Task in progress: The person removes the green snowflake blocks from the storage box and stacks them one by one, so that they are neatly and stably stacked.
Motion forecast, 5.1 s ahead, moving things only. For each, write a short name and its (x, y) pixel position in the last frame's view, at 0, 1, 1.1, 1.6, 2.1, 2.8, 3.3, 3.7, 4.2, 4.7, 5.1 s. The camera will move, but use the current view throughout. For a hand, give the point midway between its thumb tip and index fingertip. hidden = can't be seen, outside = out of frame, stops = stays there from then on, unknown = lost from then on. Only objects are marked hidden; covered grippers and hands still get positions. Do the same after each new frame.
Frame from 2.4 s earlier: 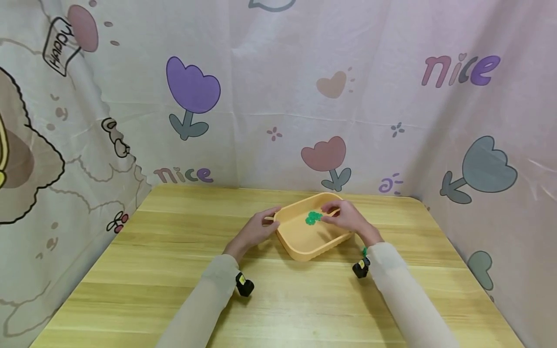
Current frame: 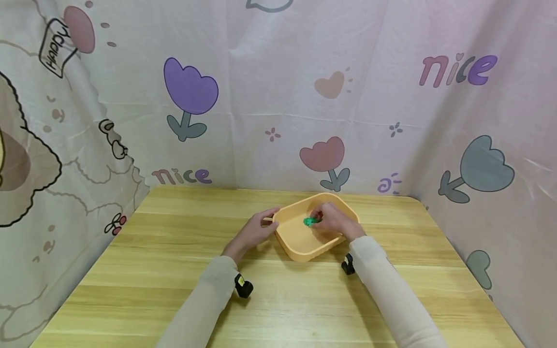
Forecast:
green snowflake block: (312, 221) (326, 220) (329, 220) (345, 224) (359, 233) (369, 241) (368, 248) stops
right hand: (306, 226) (324, 224) (327, 225) (343, 230) (357, 237) (365, 246) (365, 253) stops

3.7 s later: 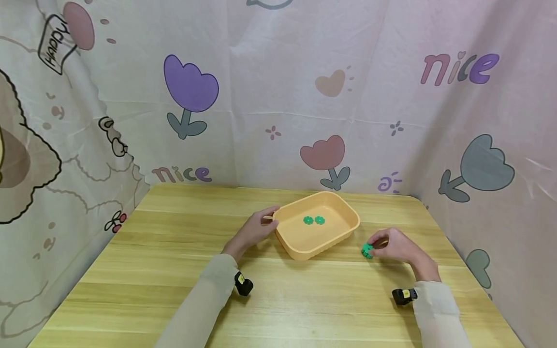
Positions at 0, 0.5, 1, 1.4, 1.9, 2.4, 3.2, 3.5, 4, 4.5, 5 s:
right hand: (364, 252) (364, 253) (364, 253) (364, 253) (364, 253) (362, 235) (320, 217) (315, 219) stops

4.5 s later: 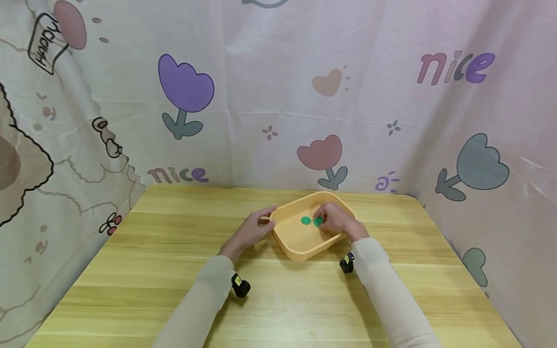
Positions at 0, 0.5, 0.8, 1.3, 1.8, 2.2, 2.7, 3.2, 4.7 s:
green snowflake block: (318, 221) (316, 219) (318, 216) (327, 217) (342, 221) (352, 226) (361, 235) (368, 243) (366, 248)
right hand: (313, 225) (310, 222) (311, 219) (320, 221) (336, 226) (345, 231) (355, 240) (361, 247) (360, 253)

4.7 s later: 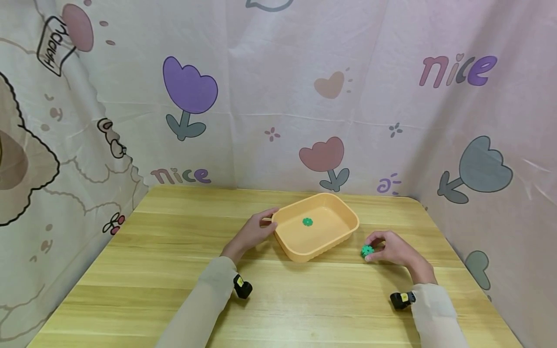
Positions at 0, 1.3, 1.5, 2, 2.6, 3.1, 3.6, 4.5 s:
right hand: (362, 255) (362, 257) (361, 257) (361, 257) (361, 257) (362, 248) (346, 228) (306, 225)

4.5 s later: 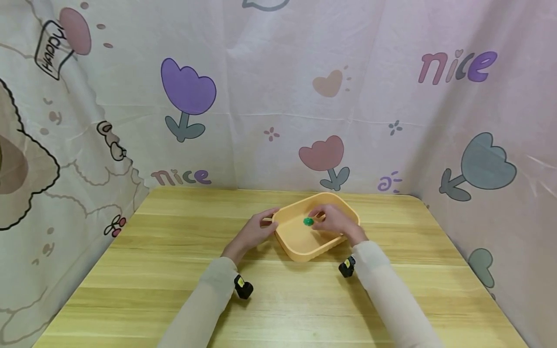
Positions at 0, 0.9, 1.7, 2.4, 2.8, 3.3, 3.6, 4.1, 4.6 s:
green snowflake block: (308, 221) (308, 223) (310, 225) (301, 248) (303, 249) (320, 233) (330, 229) (351, 232) (369, 242)
right hand: (306, 224) (302, 227) (303, 230) (295, 254) (298, 253) (315, 240) (325, 236) (346, 237) (365, 245)

